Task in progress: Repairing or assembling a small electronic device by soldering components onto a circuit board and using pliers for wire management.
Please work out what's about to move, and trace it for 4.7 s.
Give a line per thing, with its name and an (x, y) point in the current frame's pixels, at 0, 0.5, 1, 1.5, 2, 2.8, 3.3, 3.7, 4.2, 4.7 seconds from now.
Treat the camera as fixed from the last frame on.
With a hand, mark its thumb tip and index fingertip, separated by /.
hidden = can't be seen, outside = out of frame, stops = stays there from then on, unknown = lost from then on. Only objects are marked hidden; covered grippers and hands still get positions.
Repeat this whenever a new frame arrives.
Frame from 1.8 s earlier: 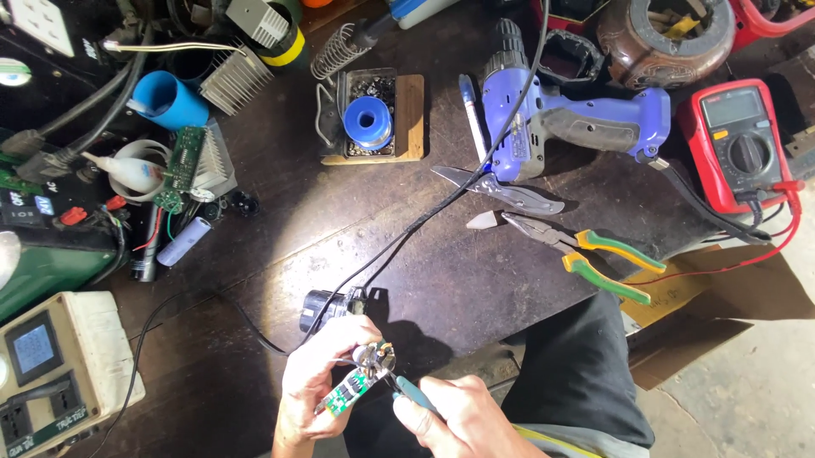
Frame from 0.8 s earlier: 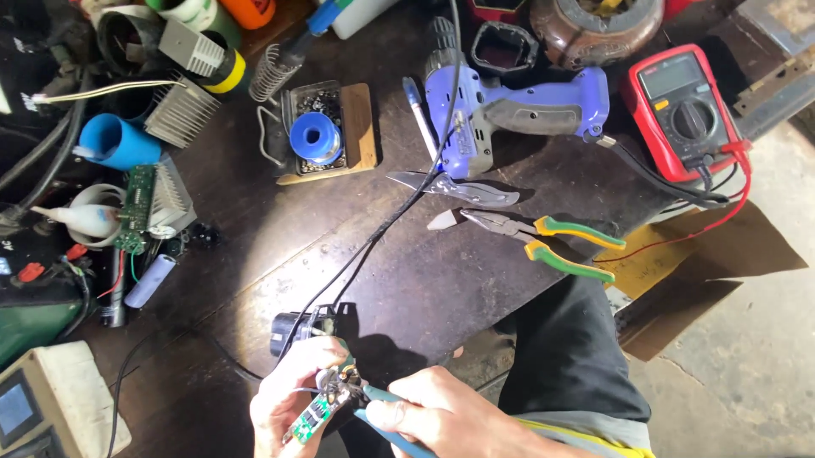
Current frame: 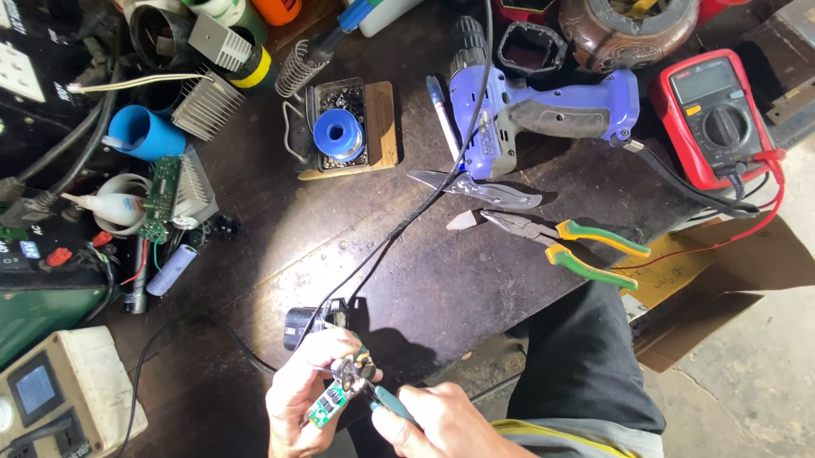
small green circuit board: (329, 403) (328, 406) (327, 400) (343, 381) (376, 340) (416, 333) (406, 403) (413, 424) (421, 449) (421, 444)
blue-handled wire cutters: (392, 405) (392, 405) (389, 399) (400, 377) (427, 360) (475, 288) (469, 275) stops
green and yellow pliers: (563, 242) (563, 242) (563, 242) (563, 242) (563, 242) (563, 242) (563, 242) (562, 251) (531, 445) (500, 453)
green-wrapped battery pack: (352, 365) (351, 369) (349, 364) (351, 337) (358, 298) (363, 291) stops
left hand: (359, 379)/(354, 350) (354, 385)/(354, 352) (366, 379)/(357, 357) (347, 369)/(328, 330) (348, 339)/(364, 326) (407, 349)/(398, 343) (383, 403)/(394, 406) (391, 418)/(392, 430) (401, 428)/(402, 421) (400, 425)/(402, 417)
right hand: (378, 412)/(406, 435) (379, 402)/(423, 434) (373, 404)/(410, 428) (386, 387)/(408, 421) (415, 358)/(426, 391) (465, 286)/(512, 299) (502, 261)/(528, 240) (569, 276)/(584, 258) outside/(502, 417) outside/(503, 455)

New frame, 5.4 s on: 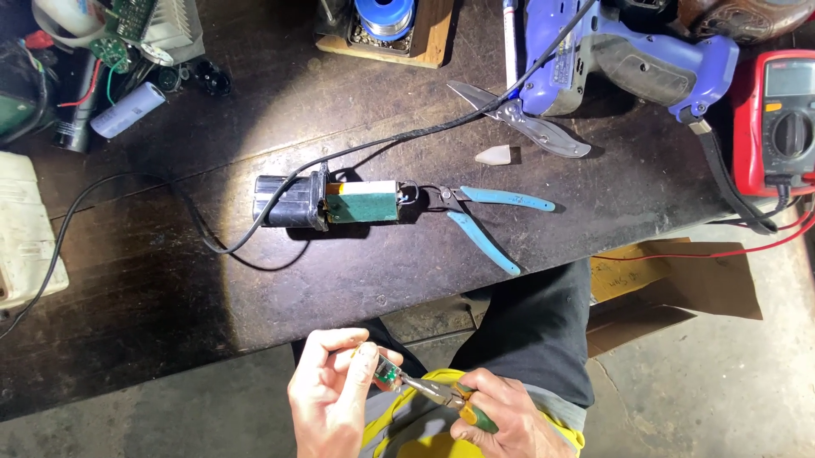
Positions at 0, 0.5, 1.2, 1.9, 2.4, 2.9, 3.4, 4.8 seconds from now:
left hand: (368, 352)/(364, 345) (363, 348)/(361, 344) (354, 350)/(350, 343) (360, 353)/(355, 346) (360, 357)/(355, 351) (359, 359)/(352, 355) (368, 366)/(364, 366) (343, 353)/(354, 361)
right hand: (454, 428)/(473, 416) (452, 425)/(452, 413) (449, 415)/(444, 405) (448, 417)/(445, 407) (449, 411)/(448, 398) (447, 412)/(457, 397) (450, 407)/(456, 397) (444, 416)/(458, 408)

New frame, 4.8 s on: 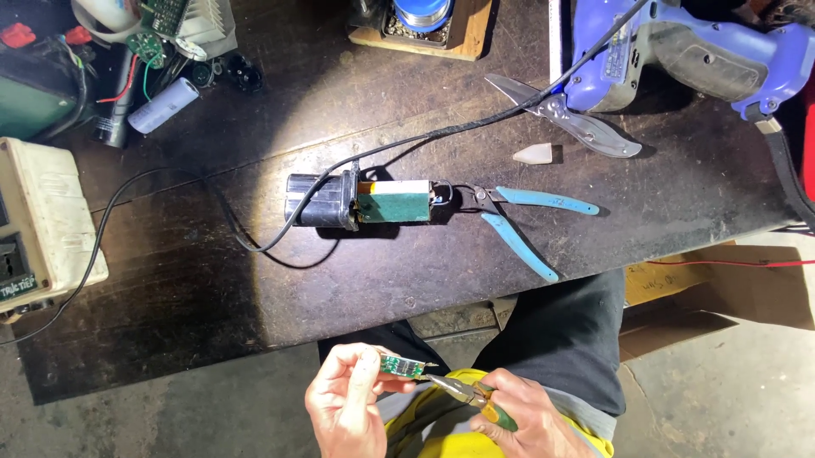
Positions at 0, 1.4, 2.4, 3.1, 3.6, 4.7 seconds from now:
green and yellow pliers: (484, 401) (487, 402) (568, 373) (714, 199) (712, 186) (712, 186)
left hand: (370, 353)/(381, 362) (405, 368)/(405, 354) (395, 371)/(393, 358) (394, 376)/(397, 363) (397, 375)/(397, 370) (411, 378)/(413, 366)
right hand: (470, 421)/(484, 413) (470, 415)/(470, 411) (557, 385)/(563, 348) (682, 220)/(729, 210) (597, 314)/(589, 329) (435, 387)/(444, 397)

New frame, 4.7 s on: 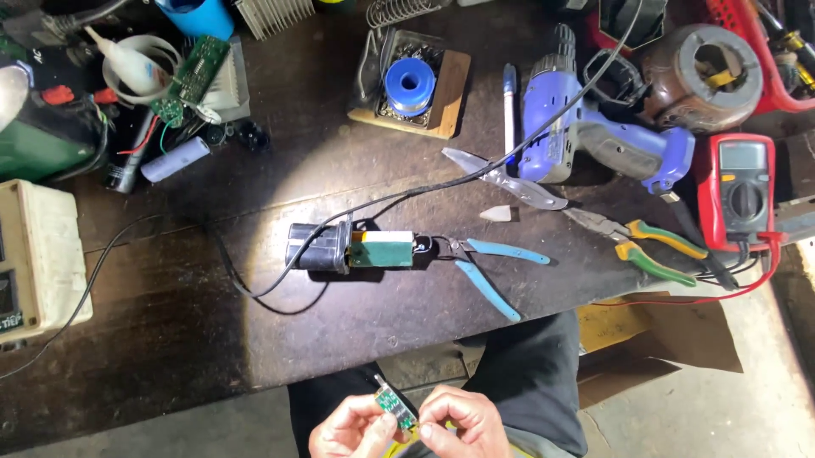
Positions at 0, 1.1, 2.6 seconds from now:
small green circuit board: (396, 407) (220, 316) (212, 323)
green-wrapped battery pack: (382, 249) (382, 249) (397, 268)
left hand: (393, 414)/(395, 403) (218, 327)/(204, 309) (344, 301)/(346, 256)
right hand: (418, 420)/(426, 430) (458, 333)/(452, 321) (407, 297)/(417, 266)

